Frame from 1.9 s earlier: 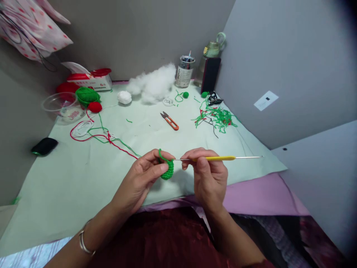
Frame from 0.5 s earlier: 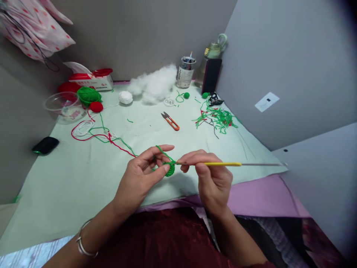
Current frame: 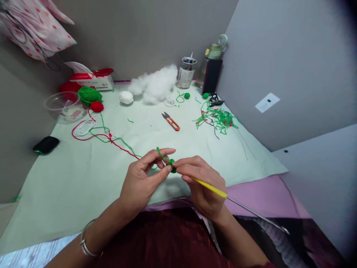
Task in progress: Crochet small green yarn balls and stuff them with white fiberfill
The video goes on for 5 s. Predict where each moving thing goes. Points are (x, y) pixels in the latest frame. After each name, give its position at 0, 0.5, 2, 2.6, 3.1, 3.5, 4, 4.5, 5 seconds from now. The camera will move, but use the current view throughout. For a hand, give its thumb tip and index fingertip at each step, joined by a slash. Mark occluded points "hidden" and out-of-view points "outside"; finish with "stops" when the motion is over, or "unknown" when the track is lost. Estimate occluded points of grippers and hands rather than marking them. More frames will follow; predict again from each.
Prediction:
yellow-handled crochet hook: (211, 188) (218, 171) (219, 178) (210, 169) (218, 155) (210, 154) (218, 156) (211, 195) (220, 163)
small green crocheted ball: (172, 166) (167, 168) (165, 182) (172, 178) (168, 168) (174, 175) (170, 175) (167, 170) (168, 170)
left hand: (174, 164)/(175, 151) (174, 161)/(175, 145) (174, 179)/(179, 154) (178, 176)/(181, 148) (174, 159)/(180, 149) (177, 176)/(178, 148) (177, 175)/(179, 151) (175, 168)/(176, 149) (175, 163)/(178, 148)
right hand: (183, 176)/(172, 172) (194, 165)/(184, 163) (188, 177)/(181, 176) (188, 168)/(181, 168) (203, 153)/(194, 156) (195, 155)/(187, 158) (199, 160)/(189, 163) (182, 181)/(172, 177) (200, 161)/(189, 162)

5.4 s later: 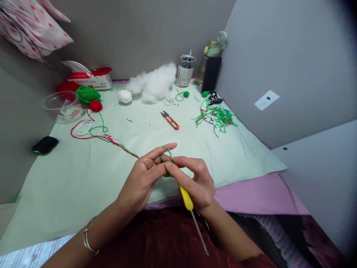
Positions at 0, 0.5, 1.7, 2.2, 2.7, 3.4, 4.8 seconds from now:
yellow-handled crochet hook: (186, 197) (208, 157) (219, 180) (209, 189) (219, 162) (197, 189) (172, 175)
small green crocheted ball: (168, 172) (175, 170) (168, 170) (169, 165) (168, 168) (172, 172) (135, 172)
left hand: (176, 161)/(176, 145) (178, 168)/(182, 149) (173, 169)/(177, 150) (176, 163)/(170, 146) (172, 162)/(173, 142) (178, 162)/(175, 142) (138, 160)/(145, 136)
right hand: (173, 173)/(165, 169) (187, 158)/(181, 156) (190, 175)/(178, 171) (185, 173)/(179, 167) (198, 161)/(190, 160) (175, 169)/(169, 162) (139, 158)/(114, 152)

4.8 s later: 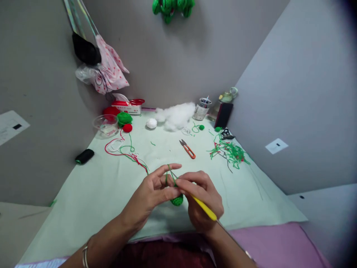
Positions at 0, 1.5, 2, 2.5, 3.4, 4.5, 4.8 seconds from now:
yellow-handled crochet hook: (204, 207) (170, 159) stops
small green crocheted ball: (177, 199) (185, 137) (192, 135) (187, 137) (186, 135) (175, 140) (168, 131)
left hand: (184, 189)/(181, 167) (167, 137)/(168, 139) unknown
right hand: (183, 187)/(176, 182) (186, 128)/(187, 128) (192, 124)/(194, 127) (189, 125)/(190, 126) (189, 125)/(189, 125) (171, 132)/(168, 145) (172, 130)/(170, 129)

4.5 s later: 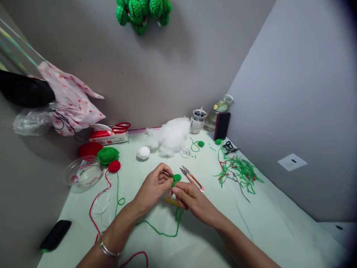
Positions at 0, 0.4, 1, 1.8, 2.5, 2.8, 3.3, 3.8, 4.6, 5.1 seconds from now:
small green crocheted ball: (176, 179) (165, 164) (165, 164) (165, 164) (165, 164) (164, 163) (169, 175) (165, 170) (174, 175) (179, 173)
tuft of white fiberfill: hidden hidden (153, 131) (153, 130) (113, 163) (121, 176) (155, 175) (153, 173) (163, 180) (169, 181)
left hand: (172, 178)/(170, 177) (163, 194)/(162, 193) (152, 140)/(148, 130) (155, 123)/(152, 122) (118, 140)/(104, 152) (127, 145)/(133, 166) (167, 175)/(169, 172) (162, 172)/(161, 173) (172, 179)/(174, 177) (175, 177)/(177, 180)
right hand: (171, 186)/(170, 200) (170, 170)/(167, 166) unknown

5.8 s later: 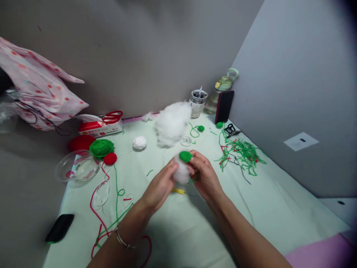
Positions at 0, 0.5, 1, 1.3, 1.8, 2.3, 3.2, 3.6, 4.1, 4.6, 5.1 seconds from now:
small green crocheted ball: (186, 156) (178, 157) (175, 160) (169, 161) (182, 160) (176, 162) (177, 163) (174, 163) (175, 163) (176, 162) (173, 165)
tuft of white fiberfill: (181, 172) (171, 177) (170, 174) (166, 170) (170, 175) (170, 180) (170, 182) (174, 186) (177, 185) (177, 185) (171, 189)
left hand: (182, 162)/(191, 165) (174, 167)/(169, 166) (165, 172)/(172, 164) (164, 171)/(164, 161) (168, 155)/(178, 162) (176, 169)/(172, 167) (178, 166)/(172, 164) (176, 165)/(169, 165) (183, 167)/(180, 166) (179, 164)/(172, 164) (179, 167)/(169, 167)
right hand: (185, 157)/(186, 163) (180, 162)/(186, 170) (179, 167)/(177, 172) (175, 171)/(171, 177) (181, 168)/(186, 173) (179, 172)/(180, 175) (178, 170)/(181, 172) (177, 172)/(179, 173) (181, 163)/(186, 171) (179, 169)/(185, 172) (178, 175)/(178, 175)

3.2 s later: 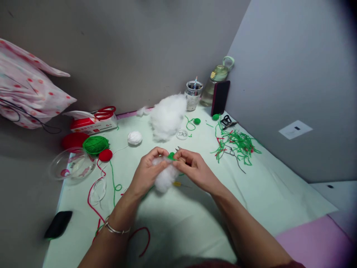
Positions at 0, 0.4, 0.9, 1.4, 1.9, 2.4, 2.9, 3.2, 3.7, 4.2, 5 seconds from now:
tuft of white fiberfill: (165, 175) (169, 179) (172, 178) (172, 178) (166, 182) (168, 169) (172, 171) (172, 173) (169, 171) (174, 176) (171, 177)
left hand: (172, 159)/(167, 157) (171, 158)/(164, 158) (177, 160)/(175, 159) (174, 157)/(167, 158) (174, 160)/(164, 161) (170, 168)/(170, 149) (171, 159)/(167, 153) (171, 160)/(168, 157) (167, 161)/(162, 157) (175, 160)/(167, 160) (171, 154)/(165, 158)
right hand: (173, 163)/(176, 165) (172, 165)/(174, 166) (176, 156)/(181, 163) (174, 162)/(180, 165) (173, 168)/(173, 168) (176, 156)/(182, 163) (174, 158)/(176, 165) (176, 159)/(176, 166) (171, 164)/(175, 168) (174, 160)/(178, 166) (183, 154)/(185, 160)

